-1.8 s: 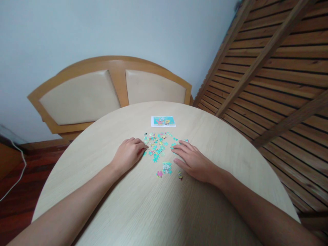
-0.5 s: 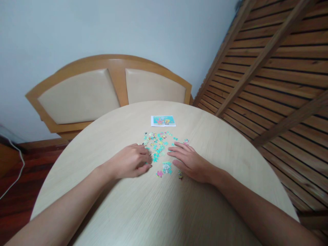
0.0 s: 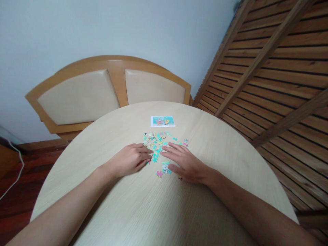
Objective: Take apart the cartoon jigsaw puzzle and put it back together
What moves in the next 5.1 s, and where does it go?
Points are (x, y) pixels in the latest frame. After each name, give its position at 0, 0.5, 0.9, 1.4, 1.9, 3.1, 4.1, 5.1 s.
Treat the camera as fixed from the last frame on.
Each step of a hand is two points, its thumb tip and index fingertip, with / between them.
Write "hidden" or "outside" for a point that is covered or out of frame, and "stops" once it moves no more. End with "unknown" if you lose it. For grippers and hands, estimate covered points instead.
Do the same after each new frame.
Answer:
left hand: (151, 160)/(153, 161) (151, 154)/(154, 155) (151, 154)/(155, 153) (156, 162)/(162, 157) (160, 169)/(165, 157) (150, 147)/(151, 140) (156, 152)/(162, 151) (160, 175)/(167, 174)
right hand: (166, 168)/(160, 155) (166, 172)/(159, 156) (166, 167)/(162, 151) (166, 167)/(162, 151) (169, 167)/(164, 156) (176, 159)/(170, 153) (168, 160)/(164, 148) (170, 172)/(167, 173)

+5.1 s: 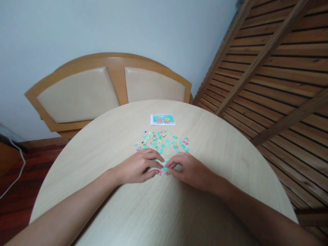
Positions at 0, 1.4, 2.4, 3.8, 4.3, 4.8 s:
left hand: (159, 173)/(166, 172) (159, 172)/(166, 171) (159, 174)/(159, 173) (161, 175)/(159, 173) (159, 173)/(158, 173) (155, 170)/(152, 173)
right hand: (170, 170)/(167, 171) (166, 178)/(167, 171) stops

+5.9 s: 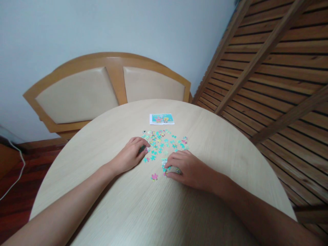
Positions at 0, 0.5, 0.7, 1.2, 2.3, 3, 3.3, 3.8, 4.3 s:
pink and white patterned puzzle piece: (148, 150) (148, 150) (148, 150) (150, 152) (162, 172) stops
left hand: (148, 150)/(150, 149) (148, 150)/(151, 149) (147, 151)/(148, 149) (151, 152)/(148, 154) (161, 170)/(162, 174) (164, 176)/(167, 170) (164, 175)/(168, 170) (162, 174)/(166, 170) (162, 175)/(165, 169)
right hand: (166, 176)/(166, 171) (165, 175)/(166, 170) (166, 176)/(166, 171) (168, 172)/(166, 170) (169, 173)/(166, 171) (176, 175)/(170, 166) (182, 176)/(178, 167) (180, 173)/(180, 171) (182, 176)/(184, 175)

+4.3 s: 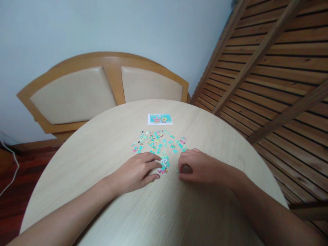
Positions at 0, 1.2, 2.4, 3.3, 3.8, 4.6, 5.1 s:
yellow and dark patterned puzzle piece: (179, 172) (179, 173) (179, 167) hidden hidden (178, 165) (178, 165)
turquoise and yellow puzzle piece: hidden hidden (143, 153) (162, 164) (168, 166) (167, 168) (167, 169)
left hand: (160, 175)/(163, 170) (148, 153)/(152, 152) (146, 154)/(145, 155) (162, 167)/(161, 166) (161, 172)/(165, 170) (159, 178)/(165, 174) (159, 178)/(165, 174)
right hand: (180, 176)/(182, 175) (179, 155)/(177, 150) (178, 169)/(176, 170) (167, 168)/(162, 160) (172, 165)/(169, 167) (169, 167)/(168, 169) (171, 169)/(169, 170)

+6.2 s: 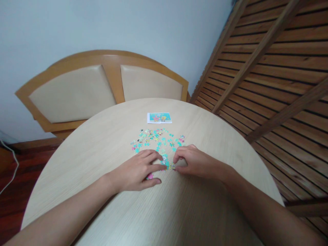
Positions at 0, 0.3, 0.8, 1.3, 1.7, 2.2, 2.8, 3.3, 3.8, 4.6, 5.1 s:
yellow-green puzzle piece: hidden hidden hidden hidden hidden hidden hidden (151, 146) (151, 150) (173, 158) (174, 159)
left hand: (162, 183)/(169, 171) (161, 184)/(169, 171) (161, 184)/(168, 171) (161, 185)/(170, 171) (161, 178)/(169, 170) (159, 158)/(161, 142) (150, 150)/(154, 146) (148, 148)/(153, 147) (151, 150)/(152, 151) (164, 168)/(167, 165) (165, 181)/(172, 170)
right hand: (177, 168)/(175, 165) (176, 168)/(173, 165) (173, 169)/(171, 167) (177, 144)/(176, 141) (176, 145)/(172, 143) (170, 150)/(167, 142) (171, 150)/(167, 143) (171, 151)/(167, 144) (170, 151)/(167, 143) (176, 156)/(169, 156) (177, 158)/(171, 157)

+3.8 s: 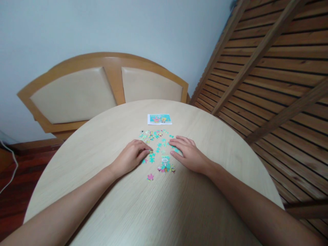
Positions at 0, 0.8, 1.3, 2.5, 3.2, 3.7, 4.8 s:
yellow-green puzzle piece: (151, 151) (173, 159) (174, 160) (175, 165) (174, 166) (176, 170) (176, 170)
left hand: (151, 151)/(153, 152) (164, 169)/(167, 166) (165, 182)/(172, 171) (163, 183)/(173, 170) (163, 183)/(173, 171) (165, 186)/(175, 174) (148, 147)/(150, 146)
right hand: (171, 152)/(167, 144) (176, 157)/(169, 158) (177, 159)/(171, 158) (175, 157)/(178, 160) (173, 163)/(177, 167) (178, 153)/(176, 151) (169, 163)/(167, 159)

